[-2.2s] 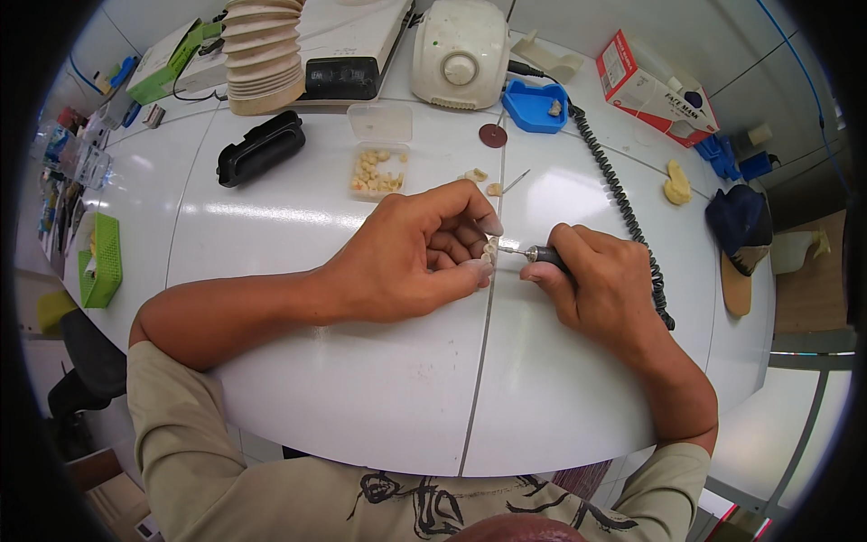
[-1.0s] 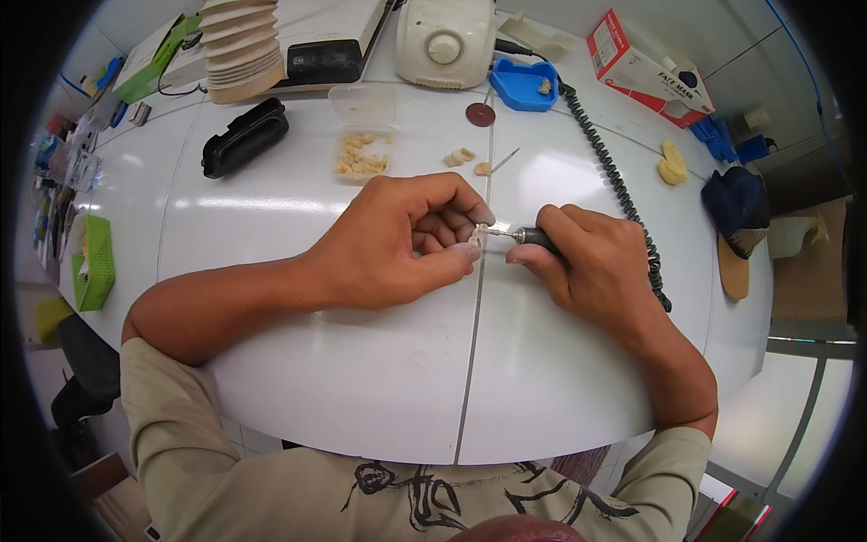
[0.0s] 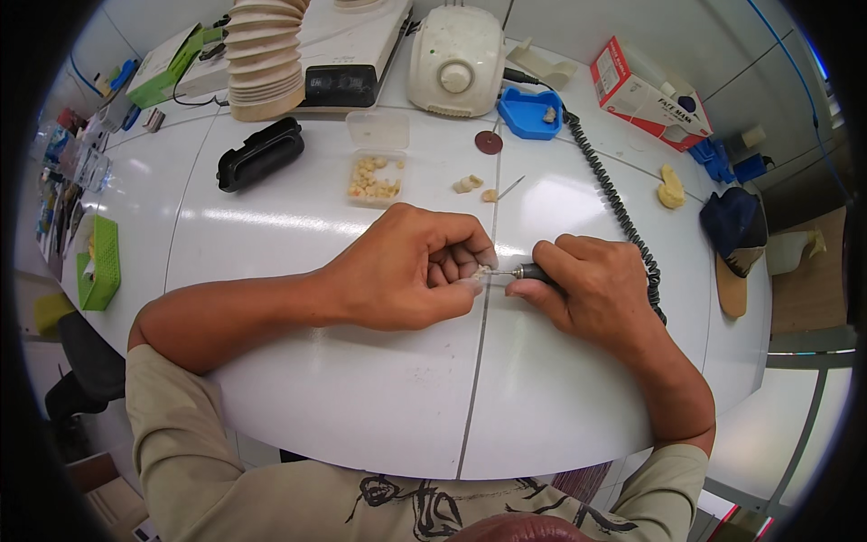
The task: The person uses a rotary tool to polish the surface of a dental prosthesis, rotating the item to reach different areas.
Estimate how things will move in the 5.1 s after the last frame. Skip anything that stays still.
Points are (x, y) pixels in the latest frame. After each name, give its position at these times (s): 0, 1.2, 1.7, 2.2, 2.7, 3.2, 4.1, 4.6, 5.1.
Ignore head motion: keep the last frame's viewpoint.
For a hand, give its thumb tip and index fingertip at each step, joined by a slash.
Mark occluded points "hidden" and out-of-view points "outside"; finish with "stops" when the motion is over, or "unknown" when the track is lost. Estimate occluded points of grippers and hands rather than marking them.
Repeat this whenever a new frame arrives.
left hand: (469, 291)/(476, 272) (476, 285)/(481, 266) (477, 288)/(469, 260) (478, 289)/(473, 266) (481, 290)/(474, 266) (484, 291)/(476, 267) (486, 293)/(474, 269) stops

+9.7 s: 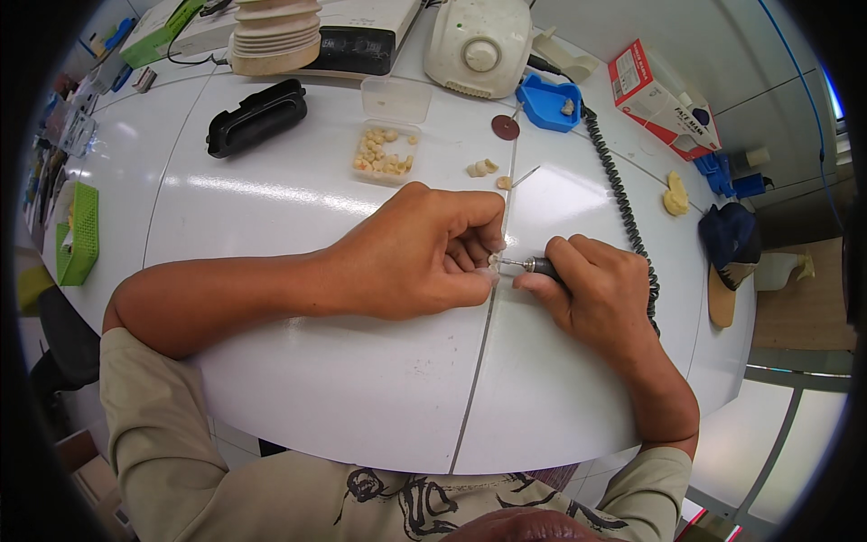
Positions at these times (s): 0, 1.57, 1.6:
left hand: (491, 285)/(478, 259) (491, 258)/(502, 241) (490, 255)/(502, 241)

